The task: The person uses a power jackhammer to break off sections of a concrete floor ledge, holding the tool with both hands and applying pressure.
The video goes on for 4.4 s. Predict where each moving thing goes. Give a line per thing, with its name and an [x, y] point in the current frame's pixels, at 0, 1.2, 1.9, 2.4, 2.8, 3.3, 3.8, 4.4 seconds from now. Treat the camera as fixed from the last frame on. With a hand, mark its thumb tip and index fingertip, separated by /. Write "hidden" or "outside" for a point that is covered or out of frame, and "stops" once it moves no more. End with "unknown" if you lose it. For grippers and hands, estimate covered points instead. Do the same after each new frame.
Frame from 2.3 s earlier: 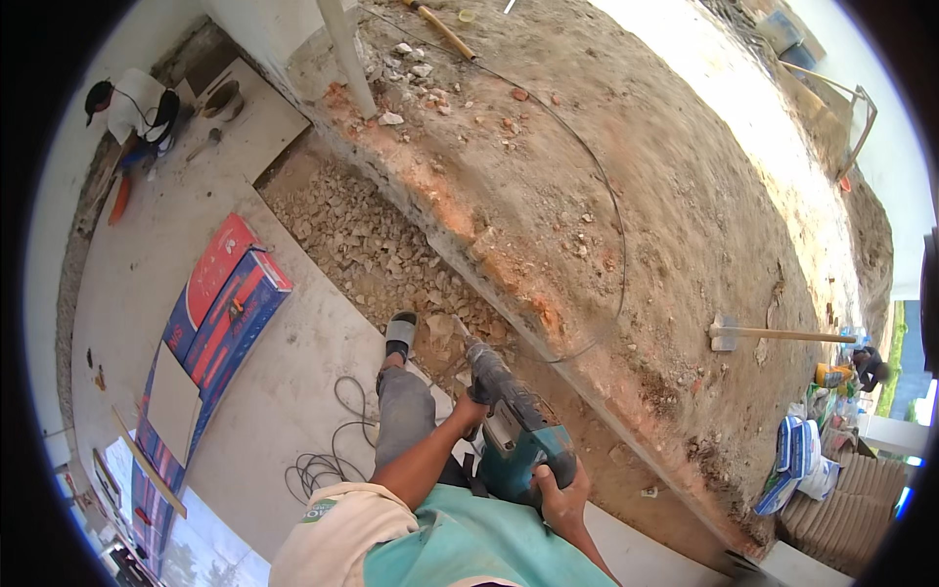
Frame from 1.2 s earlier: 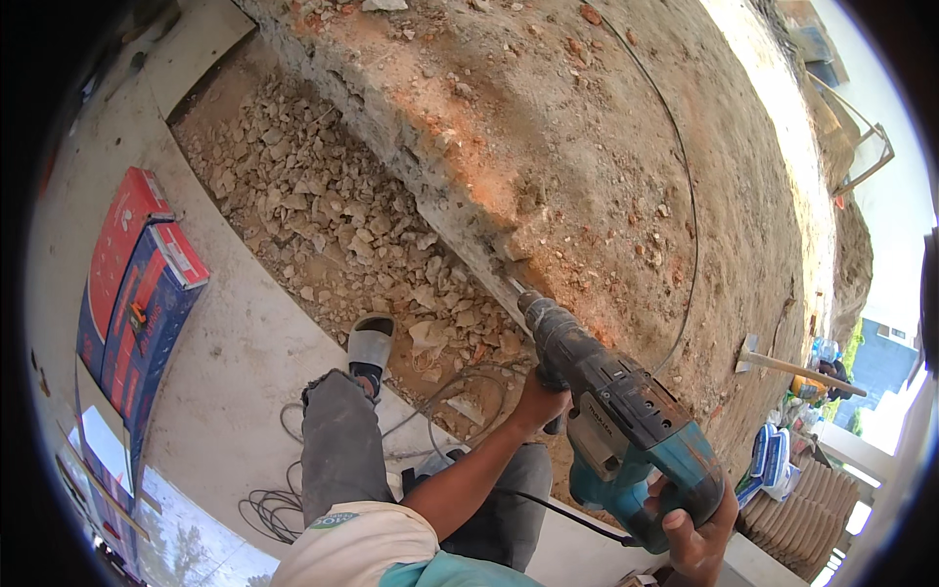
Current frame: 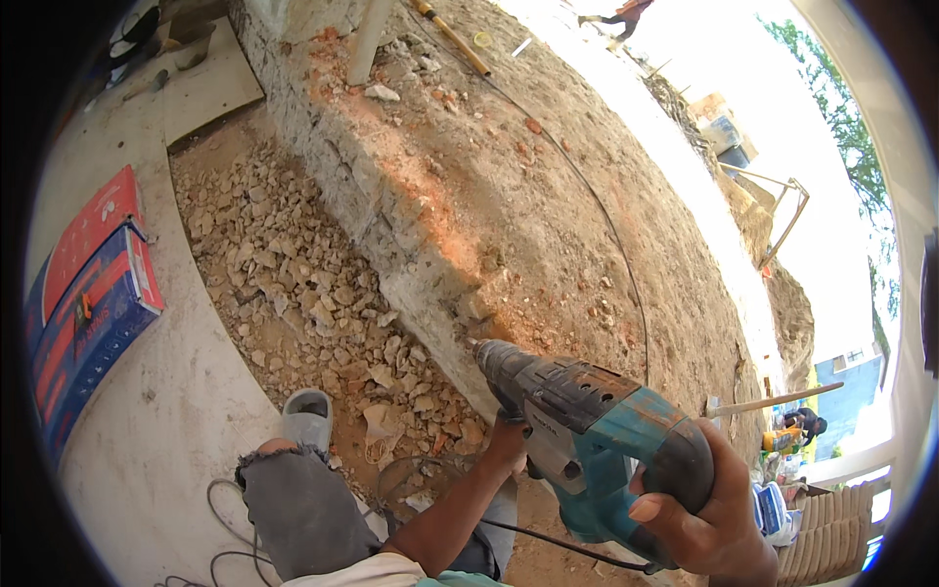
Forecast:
teal Makita jackhammer: [587, 426] [572, 408] [603, 418] [621, 394] [610, 352] [633, 350] [602, 352] [574, 345]
left hand: [544, 410]/[547, 398] [526, 400]/[532, 396] [556, 409]/[554, 411] [574, 389]/[572, 393] [571, 362]/[568, 365] [576, 376]/[572, 377] [563, 364]/[559, 368] [548, 361]/[548, 362]
right hand: [633, 510]/[658, 428] [618, 413]/[630, 383] [664, 504]/[687, 430] [696, 505]/[731, 385] [706, 328]/[715, 291] [766, 321]/[749, 297] [696, 336]/[711, 292] [615, 324]/[657, 269]

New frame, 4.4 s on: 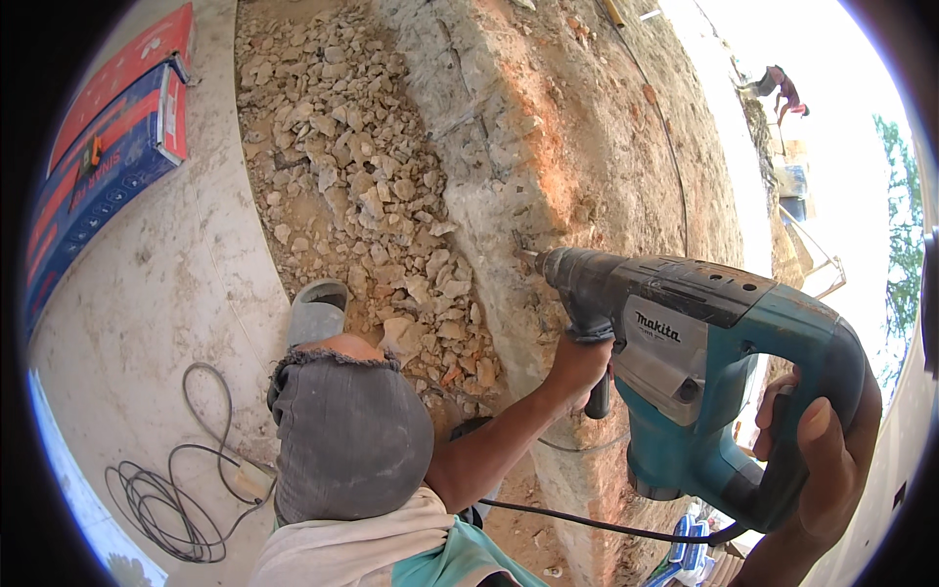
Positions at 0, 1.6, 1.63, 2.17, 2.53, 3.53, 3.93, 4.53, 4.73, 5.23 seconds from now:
teal Makita jackhammer: [678, 345] [655, 333] [655, 332] [618, 340] [621, 319] [588, 315] [574, 346] [664, 434] [654, 427] [636, 408]
left hand: [615, 335]/[614, 337] [596, 321]/[596, 332] [597, 321]/[597, 331] [583, 327]/[585, 318] [583, 312]/[583, 304] [560, 302]/[560, 298] [539, 322]/[541, 317] [610, 371]/[606, 368] [603, 368]/[602, 364] [595, 360]/[595, 340]
right hand: [813, 389]/[808, 328] [776, 346]/[762, 315] [778, 345]/[764, 316] [709, 369]/[713, 330] [716, 315]/[708, 294] [663, 296]/[660, 289] [616, 387]/[626, 351] [715, 573]/[738, 507] [697, 562]/[714, 514] [690, 531]/[706, 503]

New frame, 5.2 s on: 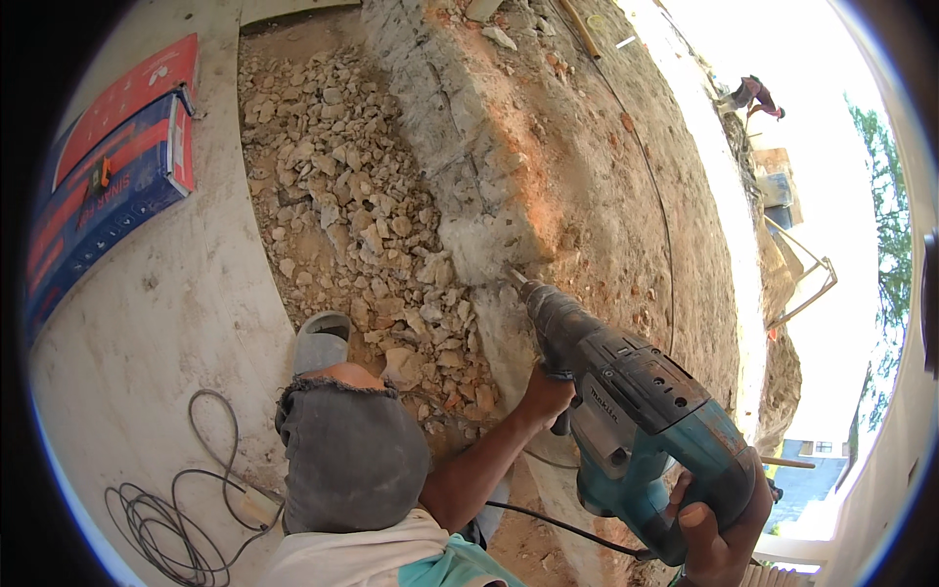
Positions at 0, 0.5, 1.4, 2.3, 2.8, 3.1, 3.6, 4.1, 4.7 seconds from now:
teal Makita jackhammer: [628, 411] [633, 395] [619, 396] [542, 349] [548, 421] [547, 454] [502, 445] [537, 436] [550, 414]
left hand: [588, 375]/[587, 357] [577, 365]/[580, 351] [569, 361]/[569, 353] [511, 336]/[507, 330] [517, 384]/[511, 360] [526, 402]/[524, 382] [503, 400]/[498, 383] [514, 387]/[509, 361] [530, 372]/[523, 348]
right hand: [686, 504]/[700, 482] [711, 473]/[728, 420] [688, 445]/[697, 411] [600, 393]/[610, 381] [588, 501]/[600, 479] [569, 546]/[589, 519] [498, 567]/[527, 529] [573, 530]/[572, 505] [596, 510]/[598, 473]

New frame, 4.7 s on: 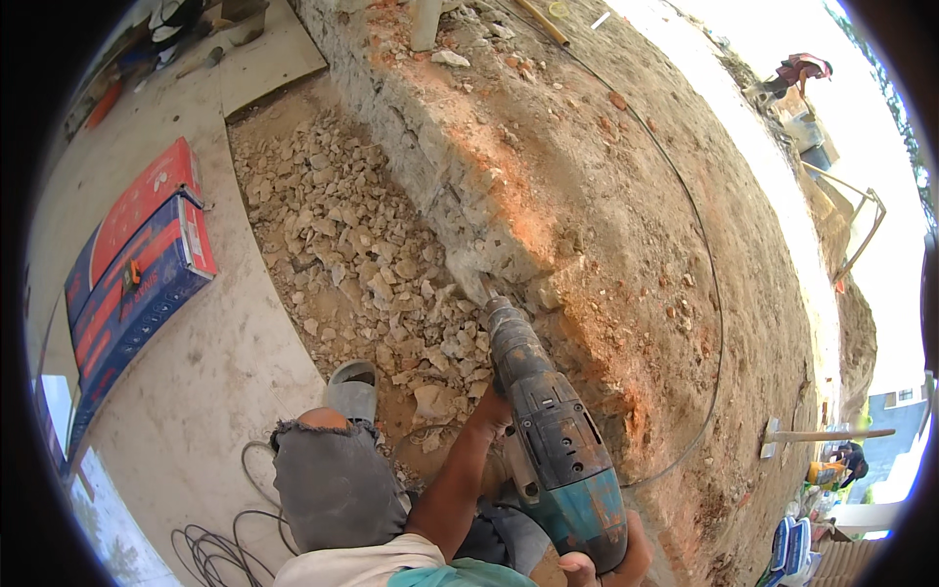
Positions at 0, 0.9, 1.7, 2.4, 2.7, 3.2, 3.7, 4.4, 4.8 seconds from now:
teal Makita jackhammer: [555, 440] [548, 389] [590, 474] [577, 476] [548, 428] [542, 427] [504, 407] [508, 314] [544, 419]
left hand: [548, 393]/[542, 368] [517, 355]/[513, 342] [565, 419]/[562, 405] [563, 421]/[559, 403] [534, 386]/[540, 379] [521, 369]/[533, 358] [513, 352]/[521, 345] [501, 307]/[505, 304] [526, 371]/[523, 364]
right hand: [563, 557]/[594, 508] [564, 441]/[591, 435] [608, 582]/[634, 539] [567, 586]/[608, 549] [532, 539]/[583, 500] [518, 547]/[560, 510] [458, 515]/[508, 489] [455, 327]/[501, 331] [545, 497]/[582, 479]

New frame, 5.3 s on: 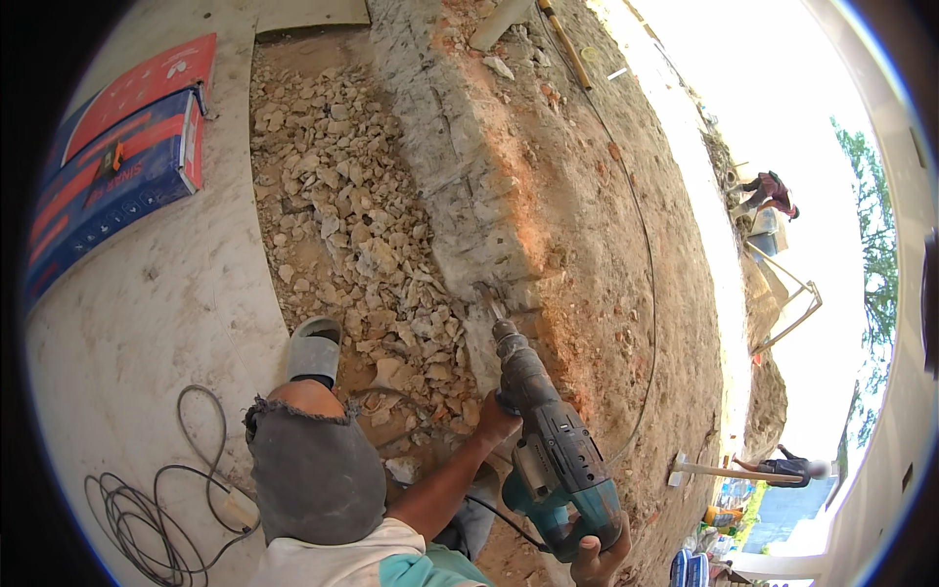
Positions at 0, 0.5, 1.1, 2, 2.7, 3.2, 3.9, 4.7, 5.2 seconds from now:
teal Makita jackhammer: [558, 455] [559, 449] [568, 436] [567, 426] [521, 348] [506, 372] [525, 394] [493, 376] [490, 321]
left hand: [524, 408]/[520, 397] [523, 409]/[515, 400] [531, 402]/[521, 392] [507, 393]/[506, 375] [516, 350]/[513, 341] [500, 350]/[497, 343] [479, 366]/[471, 363] [488, 354]/[488, 350] [497, 332]/[497, 328]
right hand: [587, 542]/[595, 512] [612, 508]/[597, 494] [637, 491]/[616, 477] [635, 455]/[622, 449] [525, 389]/[579, 361] [505, 421]/[544, 415] [596, 427]/[582, 423] [469, 460]/[523, 442] [476, 353]/[522, 347]

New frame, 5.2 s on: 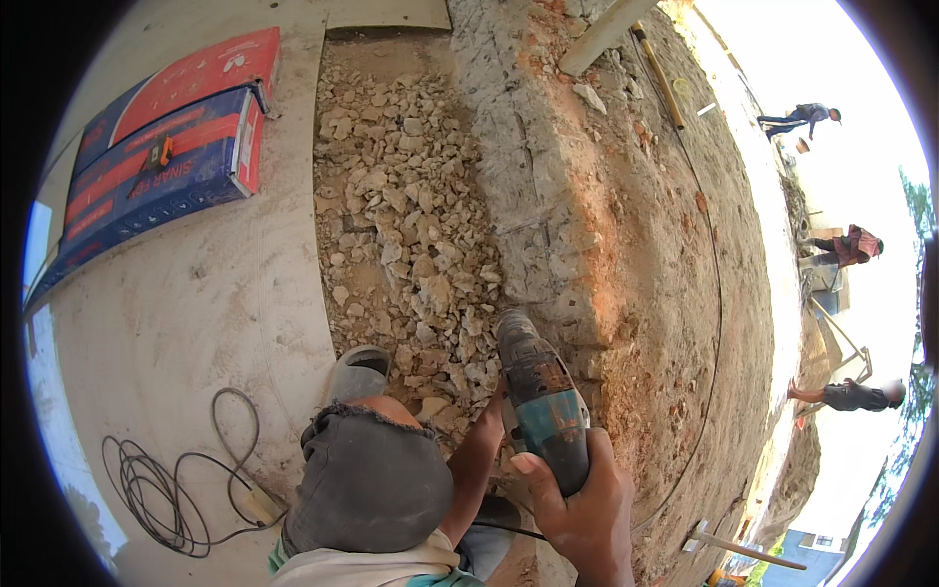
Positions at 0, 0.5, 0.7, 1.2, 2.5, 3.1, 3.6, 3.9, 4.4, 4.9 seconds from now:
teal Makita jackhammer: [543, 396] [565, 457] [569, 453] [560, 404] [545, 468] [559, 538] [569, 505] [604, 511] [592, 507] [612, 505]
left hand: [548, 394]/[549, 388] [568, 404]/[570, 396] [574, 402]/[577, 394] [585, 370]/[591, 361] [541, 425]/[547, 419] [534, 481]/[536, 478] [532, 481]/[523, 480] [595, 486]/[576, 442] [650, 527]/[677, 457] [626, 503]/[669, 449]
right hand: [519, 462]/[569, 454] [535, 554]/[586, 525] [530, 558]/[588, 528] [510, 496]/[581, 458] [538, 549]/[575, 532] outside/[616, 575] [646, 511]/[626, 514] [684, 444]/[648, 466] [700, 422]/[653, 431] [468, 513]/[472, 517]

